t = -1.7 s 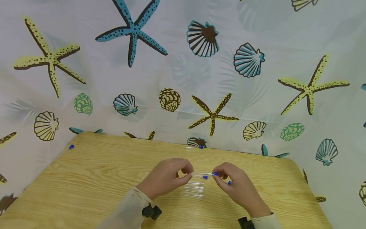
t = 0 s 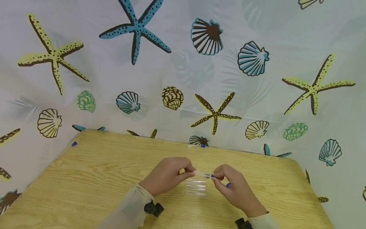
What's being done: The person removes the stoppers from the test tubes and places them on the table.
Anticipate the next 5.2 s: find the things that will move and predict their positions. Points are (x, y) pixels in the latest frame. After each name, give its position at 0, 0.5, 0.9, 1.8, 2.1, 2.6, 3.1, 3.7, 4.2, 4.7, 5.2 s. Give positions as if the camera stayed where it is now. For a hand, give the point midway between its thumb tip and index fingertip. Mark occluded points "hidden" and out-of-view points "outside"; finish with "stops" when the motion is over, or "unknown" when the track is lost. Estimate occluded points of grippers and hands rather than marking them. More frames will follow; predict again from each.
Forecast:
clear test tube: (202, 174) (204, 175) (203, 175) (197, 169) (195, 173) (194, 175) (195, 177) stops
blue stopper: (213, 176) (214, 177) (214, 177) (230, 168) (234, 168) (239, 174) (238, 179) stops
left hand: (184, 168) (185, 170) (184, 167) (178, 164) (176, 165) (175, 167) (175, 169) (177, 170) (178, 169) (177, 151) (181, 145)
right hand: (200, 173) (202, 174) (202, 172) (214, 163) (218, 163) (223, 169) (222, 174) (222, 174) (223, 172) (225, 170) (225, 169)

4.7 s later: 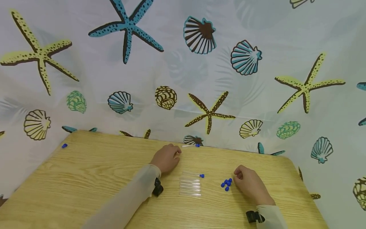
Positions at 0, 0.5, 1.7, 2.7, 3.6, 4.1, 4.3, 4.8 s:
clear test tube: (189, 146) (190, 146) (192, 165) (198, 169) (195, 172) stops
blue stopper: (197, 145) (198, 146) (203, 165) (210, 169) (206, 174) stops
left hand: (172, 152) (176, 145) (174, 160) (179, 164) (177, 166) stops
right hand: (219, 170) (220, 168) (200, 164) (196, 164) (194, 170) stops

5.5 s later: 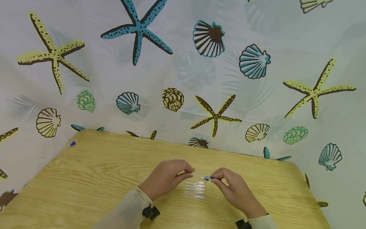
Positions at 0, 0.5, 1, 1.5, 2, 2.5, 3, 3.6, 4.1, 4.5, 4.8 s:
clear test tube: (201, 176) (201, 175) (202, 173) (201, 173) (202, 173) (201, 173) (202, 173) (196, 173) (192, 174) stops
blue stopper: (212, 177) (212, 177) (213, 174) (213, 175) (214, 175) (214, 176) (215, 175) (224, 169) (231, 168) (237, 171) (238, 173)
left hand: (183, 168) (183, 167) (183, 167) (183, 166) (183, 166) (183, 166) (183, 166) (178, 165) (174, 165) stops
right hand: (200, 172) (200, 172) (200, 170) (200, 170) (200, 170) (200, 171) (201, 170) (208, 163) (214, 164) (221, 165) (222, 168)

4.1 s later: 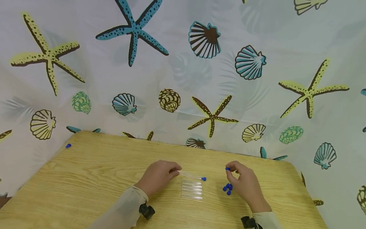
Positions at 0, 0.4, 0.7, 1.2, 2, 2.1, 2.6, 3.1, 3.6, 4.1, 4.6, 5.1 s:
blue stopper: (228, 169) (234, 171) (235, 174) (235, 176) (234, 177) (233, 177) (233, 178) (231, 178) stops
left hand: (171, 166) (170, 167) (170, 168) (172, 169) (175, 171) (175, 171) (175, 171) (173, 164) (172, 162) (171, 162) (171, 158) (172, 154)
right hand: (211, 164) (218, 165) (219, 168) (219, 169) (218, 171) (218, 172) (218, 172) (216, 172) (217, 172) (216, 173) (219, 166) (216, 167)

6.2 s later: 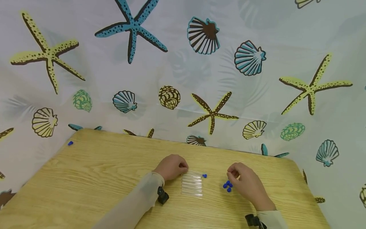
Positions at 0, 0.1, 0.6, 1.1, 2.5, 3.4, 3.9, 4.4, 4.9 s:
clear test tube: (195, 173) (195, 173) (193, 166) (193, 161) (201, 165) (201, 166) (202, 166) (201, 165) (199, 163)
blue stopper: (205, 176) (205, 175) (203, 166) (204, 160) (213, 167) (213, 168) (214, 168) (214, 168) (221, 163)
left hand: (178, 164) (178, 165) (176, 159) (175, 157) (182, 160) (182, 161) (182, 161) (182, 160) (180, 157)
right hand: (214, 167) (213, 167) (212, 168) (202, 165) (199, 162) (200, 164) (201, 163) (201, 164) (205, 158)

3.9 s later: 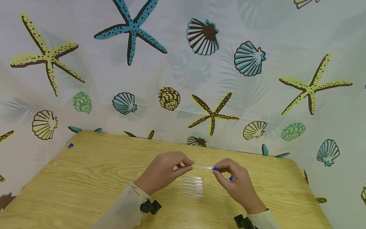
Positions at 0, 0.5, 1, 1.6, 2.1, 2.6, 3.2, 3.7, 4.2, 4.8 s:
clear test tube: (202, 167) (202, 166) (199, 164) (196, 164) (194, 167) (194, 172) (194, 174) (194, 173) (194, 171) hidden
blue stopper: (215, 169) (215, 169) (222, 164) (227, 164) (228, 169) (226, 174) (224, 178) stops
right hand: (201, 164) (201, 165) (206, 159) (211, 160) (213, 165) (211, 169) (210, 173) (210, 175) (212, 169) unknown

